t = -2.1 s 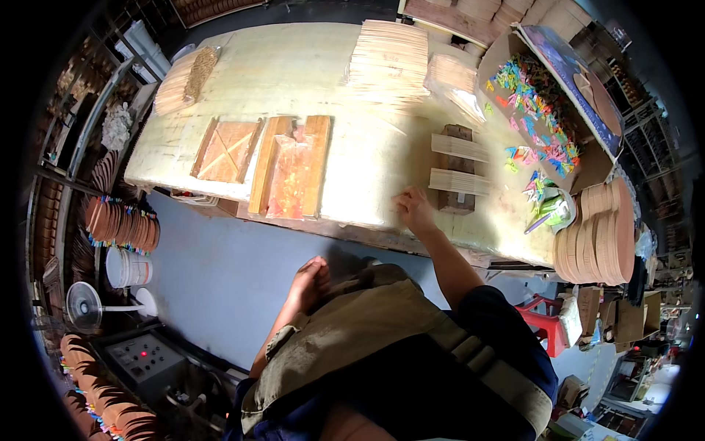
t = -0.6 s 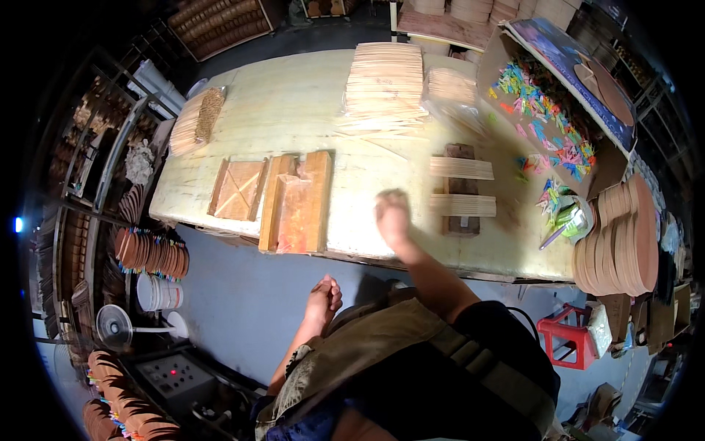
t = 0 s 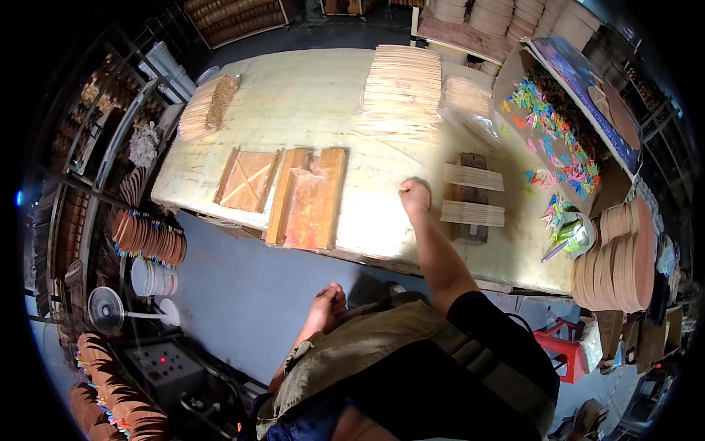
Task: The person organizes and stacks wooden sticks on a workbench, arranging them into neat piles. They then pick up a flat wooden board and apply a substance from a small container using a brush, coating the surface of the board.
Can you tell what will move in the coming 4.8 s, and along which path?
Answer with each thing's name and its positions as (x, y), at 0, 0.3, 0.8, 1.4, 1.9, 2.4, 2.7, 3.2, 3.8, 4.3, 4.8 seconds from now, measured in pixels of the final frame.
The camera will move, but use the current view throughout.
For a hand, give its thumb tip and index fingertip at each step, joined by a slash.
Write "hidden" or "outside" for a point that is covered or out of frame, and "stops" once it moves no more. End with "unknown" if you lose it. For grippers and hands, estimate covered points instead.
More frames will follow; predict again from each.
left hand: (334, 284)/(336, 294) (332, 284)/(334, 295) (335, 275)/(342, 289) (335, 283)/(339, 295) (332, 284)/(337, 295) (335, 281)/(339, 292) (332, 281)/(337, 291) (326, 277)/(335, 274) (305, 285)/(309, 281) (238, 243)/(241, 239) (265, 263)/(268, 263)
right hand: (400, 190)/(401, 187) (401, 186)/(402, 187) (345, 284)/(346, 283) (399, 193)/(398, 192) (395, 186)/(398, 187) (399, 187)/(398, 185) (408, 177)/(407, 177) (338, 292)/(335, 289) (380, 212)/(381, 214) (405, 195)/(405, 199) (411, 228)/(417, 238)

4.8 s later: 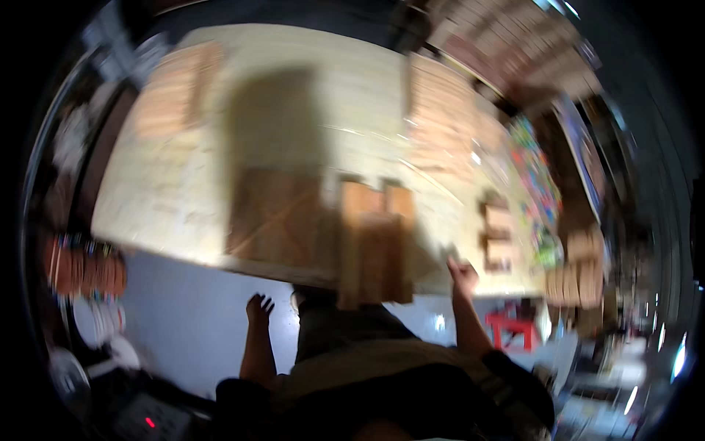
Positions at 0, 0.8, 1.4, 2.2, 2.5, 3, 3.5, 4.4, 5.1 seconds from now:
wooden jig with two side rails: (377, 243) (377, 243) (375, 244) (408, 228) (404, 229) (407, 226) (405, 225) (414, 238) (414, 238)
loose bundle of wooden sticks: hidden hidden hidden (410, 153) (409, 154) (410, 151) (411, 154) (424, 181) (399, 218)
left hand: (256, 295)/(254, 292) (278, 296)/(276, 290) (335, 268)/(307, 257) (369, 250)/(357, 232) (366, 248)/(353, 233) (374, 248)/(357, 233) (369, 252)/(356, 233) (442, 219)/(427, 174) (428, 234)/(418, 189)
right hand: (449, 262)/(451, 270) (416, 231)/(418, 216) (415, 189)/(417, 174) (429, 156)/(433, 144) (425, 155)/(437, 133) (428, 155)/(441, 134) (428, 166)/(431, 150) (438, 227)/(440, 196) (417, 230)/(413, 207)

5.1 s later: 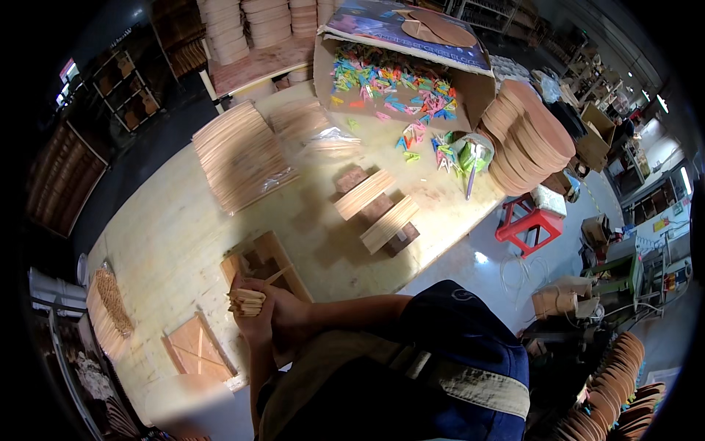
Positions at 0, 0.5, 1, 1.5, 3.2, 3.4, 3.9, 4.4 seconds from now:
loose bundle of wooden sticks: (248, 301) (236, 313) (225, 305) (262, 269) stops
left hand: (270, 298)/(232, 275) (268, 308)/(218, 282) (241, 310)/(217, 299) (287, 321)/(283, 316) (277, 314)/(279, 307) (279, 313)/(280, 305) (274, 312)/(273, 302) (279, 319)/(280, 310)
right hand: (251, 309)/(237, 294) (255, 318)/(237, 293) (261, 303)/(248, 278) (295, 243)/(304, 240) (320, 267)/(319, 271) (322, 265)/(322, 270) (313, 263)/(313, 269) (315, 262)/(313, 265)

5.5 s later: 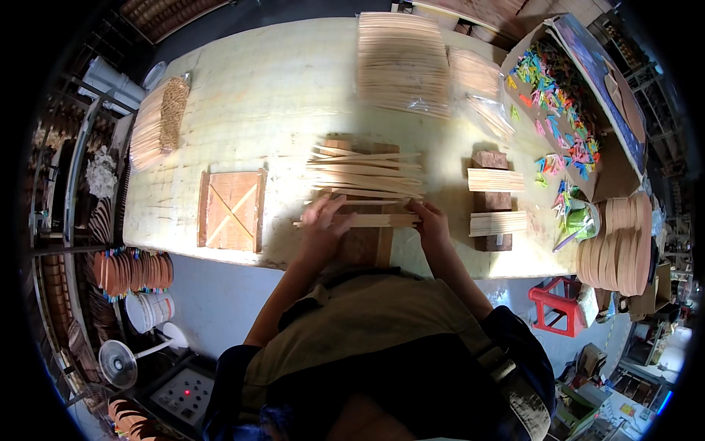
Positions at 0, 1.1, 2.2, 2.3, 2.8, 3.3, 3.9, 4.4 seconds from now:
right hand: (414, 202)/(409, 202) (410, 195)/(406, 204) (416, 200)/(409, 197) (415, 199)/(409, 198) (413, 193)/(406, 194) (420, 202)/(407, 209) (416, 228)/(410, 217) (421, 219)/(412, 214)

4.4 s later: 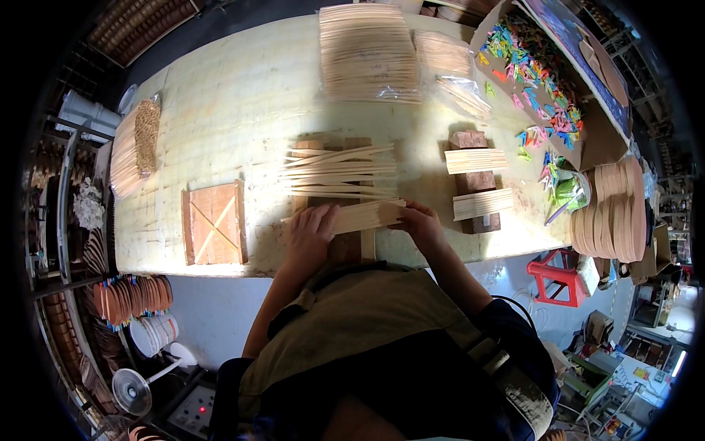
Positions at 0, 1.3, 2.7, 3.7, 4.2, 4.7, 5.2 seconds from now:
aligned row of wooden sticks: (346, 217) (344, 231) stops
left hand: (329, 233)/(335, 208) (327, 245)/(335, 219) (320, 203)/(322, 201) (319, 204)/(324, 198) stops
right hand: (403, 209)/(394, 205) (344, 176)/(333, 149) (392, 179)/(388, 186) (397, 172)/(395, 173) (396, 183)/(392, 184) (388, 180)/(385, 185) (401, 168)/(396, 172)

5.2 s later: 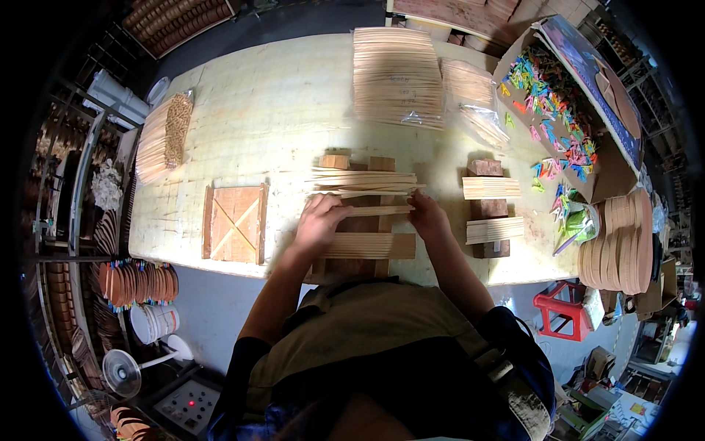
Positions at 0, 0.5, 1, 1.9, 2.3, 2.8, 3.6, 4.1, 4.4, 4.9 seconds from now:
left hand: (341, 216)/(349, 210) (336, 218)/(349, 209) (337, 217)/(349, 207) (337, 217)/(350, 205) (338, 217)/(351, 207) (340, 213)/(351, 201) (339, 212)/(351, 197) stops
right hand: (420, 190)/(415, 194) (409, 197)/(409, 202) (418, 193)/(418, 195) (410, 189)/(409, 192) (411, 192)/(407, 194) (412, 187)/(406, 189) (410, 185)/(406, 187) (411, 184)/(406, 184) stops

